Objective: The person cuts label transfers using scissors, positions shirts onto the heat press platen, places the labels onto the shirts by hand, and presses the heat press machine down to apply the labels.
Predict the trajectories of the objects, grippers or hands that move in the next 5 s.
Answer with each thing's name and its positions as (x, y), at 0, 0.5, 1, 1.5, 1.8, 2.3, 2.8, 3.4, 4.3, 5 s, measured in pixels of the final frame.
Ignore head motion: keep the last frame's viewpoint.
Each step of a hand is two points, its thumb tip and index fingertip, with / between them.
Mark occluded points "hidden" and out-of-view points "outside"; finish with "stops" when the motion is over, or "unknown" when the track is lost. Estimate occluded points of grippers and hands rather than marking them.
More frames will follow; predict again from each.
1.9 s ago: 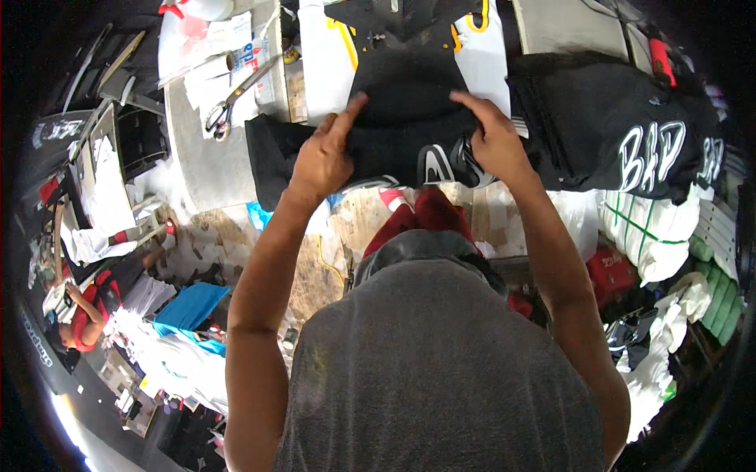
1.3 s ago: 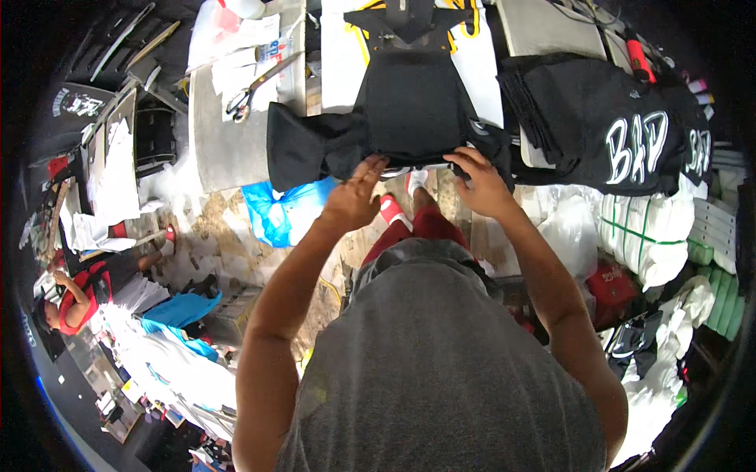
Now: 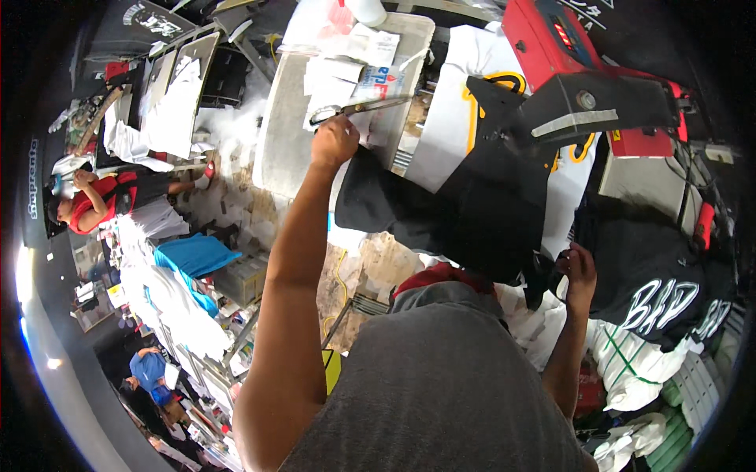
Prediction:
translucent label transfer: hidden (375, 149) (465, 295) (574, 360) (679, 332) (644, 351) (622, 341) (528, 217) (501, 204) (381, 36)
large metal scissors: (351, 110) (351, 110) (351, 110) (351, 110) (345, 112) (363, 105) (355, 109) (376, 200) (375, 221) (261, 214)
left hand: (353, 125)/(349, 122) (351, 158)/(353, 155) (439, 313)/(433, 305) (413, 196)/(412, 181) (330, 126)/(329, 110) (339, 119)/(338, 113) (334, 125)/(329, 114) (346, 259)/(371, 186) (335, 275)/(358, 201) (273, 239)/(254, 199)
right hand: (575, 250)/(571, 243) (537, 267)/(540, 249) (488, 319)/(504, 288) (578, 352)/(592, 360) (687, 361)/(693, 337) (625, 379)/(636, 362) (600, 370)/(606, 350) (534, 238)/(581, 214) (499, 215)/(532, 188) (389, 43)/(402, 36)

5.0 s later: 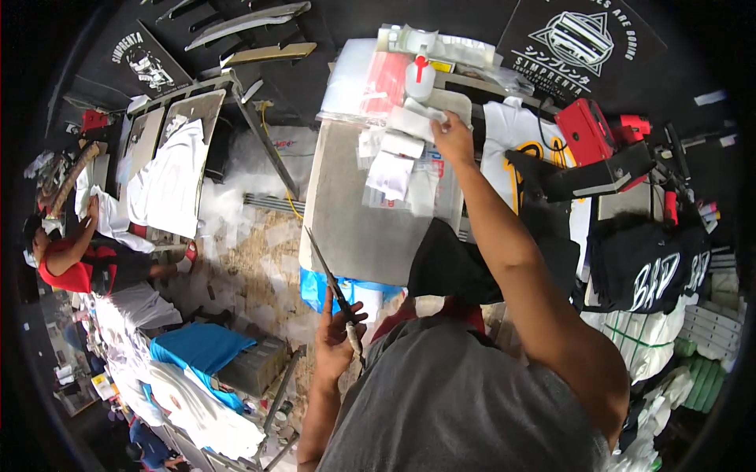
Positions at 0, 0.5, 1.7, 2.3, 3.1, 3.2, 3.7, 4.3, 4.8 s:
translucent label transfer: hidden (418, 190) (420, 207) (459, 271) (488, 280) (491, 280) (586, 230) (607, 255) (612, 258)
large metal scissors: (341, 301) (365, 280) (382, 254) (443, 240) (493, 257) (501, 253) (510, 303) (546, 317) (547, 317)
left hand: (364, 325)/(328, 286) (382, 312)/(353, 267) (392, 277)/(379, 246) (439, 280)/(439, 199) (469, 295)/(494, 208) (475, 293)/(499, 206) (480, 331)/(503, 262) (507, 341)/(542, 278) (504, 343)/(538, 280)
right hand: (435, 121)/(443, 114) (413, 201)/(437, 181) (435, 254)/(439, 250) (542, 288)/(539, 262) (565, 294)/(545, 259) (544, 301)/(539, 254) (607, 245)/(616, 231) (623, 269)/(633, 253) (631, 271)/(639, 256)

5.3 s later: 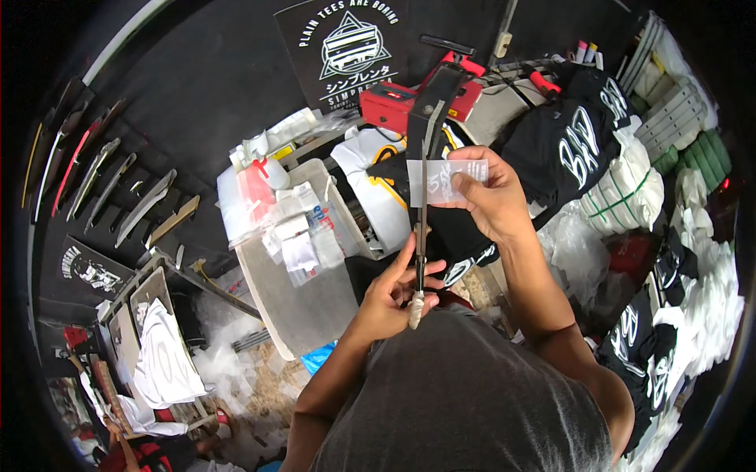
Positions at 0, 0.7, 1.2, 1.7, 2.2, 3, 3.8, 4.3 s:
translucent label transfer: (448, 182) (480, 225) (496, 247) (482, 240) (469, 230) (452, 213) stops
large metal scissors: (422, 254) (314, 253) (323, 243) (308, 257) stops
left hand: (434, 298)/(410, 231) (318, 279)/(311, 260) (310, 269)/(302, 255) (380, 246)/(375, 240) (446, 214)/(441, 208) (441, 208)/(436, 202) (444, 222)/(441, 209) (443, 220)/(441, 209)
right hand: (455, 176)/(450, 155) (484, 223)/(487, 215) (504, 244)/(504, 240) (493, 236)/(496, 232) (472, 215)/(472, 206) (468, 211)/(463, 197) (463, 213)/(457, 199) (462, 212)/(456, 199)

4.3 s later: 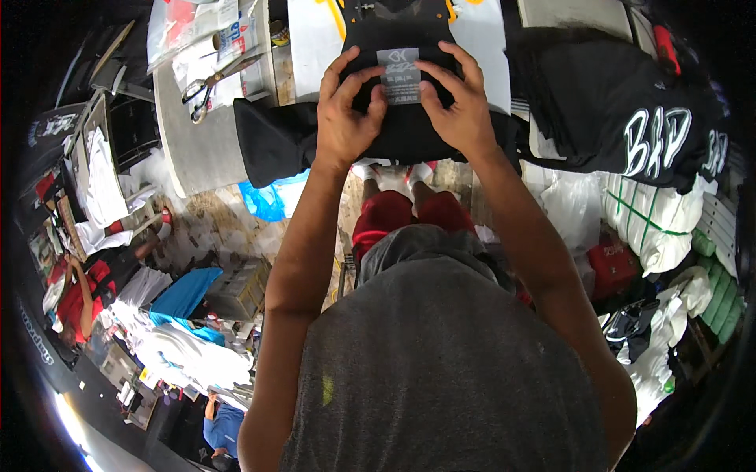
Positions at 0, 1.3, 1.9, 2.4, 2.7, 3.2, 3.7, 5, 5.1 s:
red and black heat press swing head: hidden hidden hidden hidden hidden outside (264, 169) hidden hidden
left hand: (376, 86)/(380, 68) (379, 86)/(378, 66) (377, 87)/(378, 68) (373, 85)/(376, 66) (304, 90)/(304, 67) (285, 133)/(290, 118) (271, 156)/(277, 146) (292, 313)/(299, 310) (289, 313)/(298, 310)

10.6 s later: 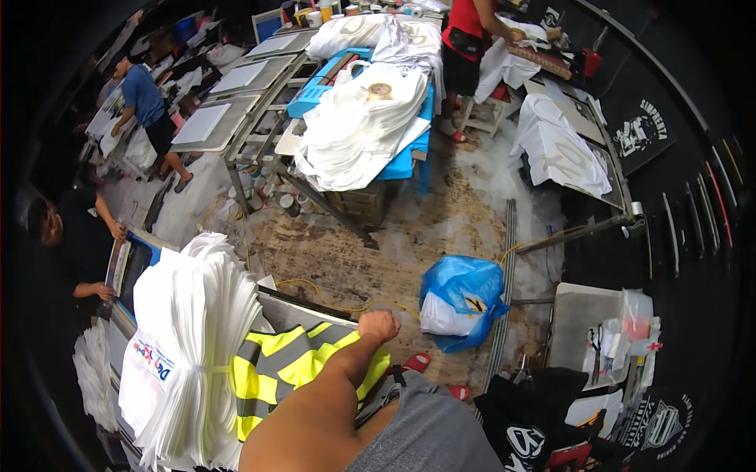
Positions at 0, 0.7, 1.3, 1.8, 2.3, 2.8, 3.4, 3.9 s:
left hand: (396, 318)/(386, 318) (394, 311)/(378, 309) stops

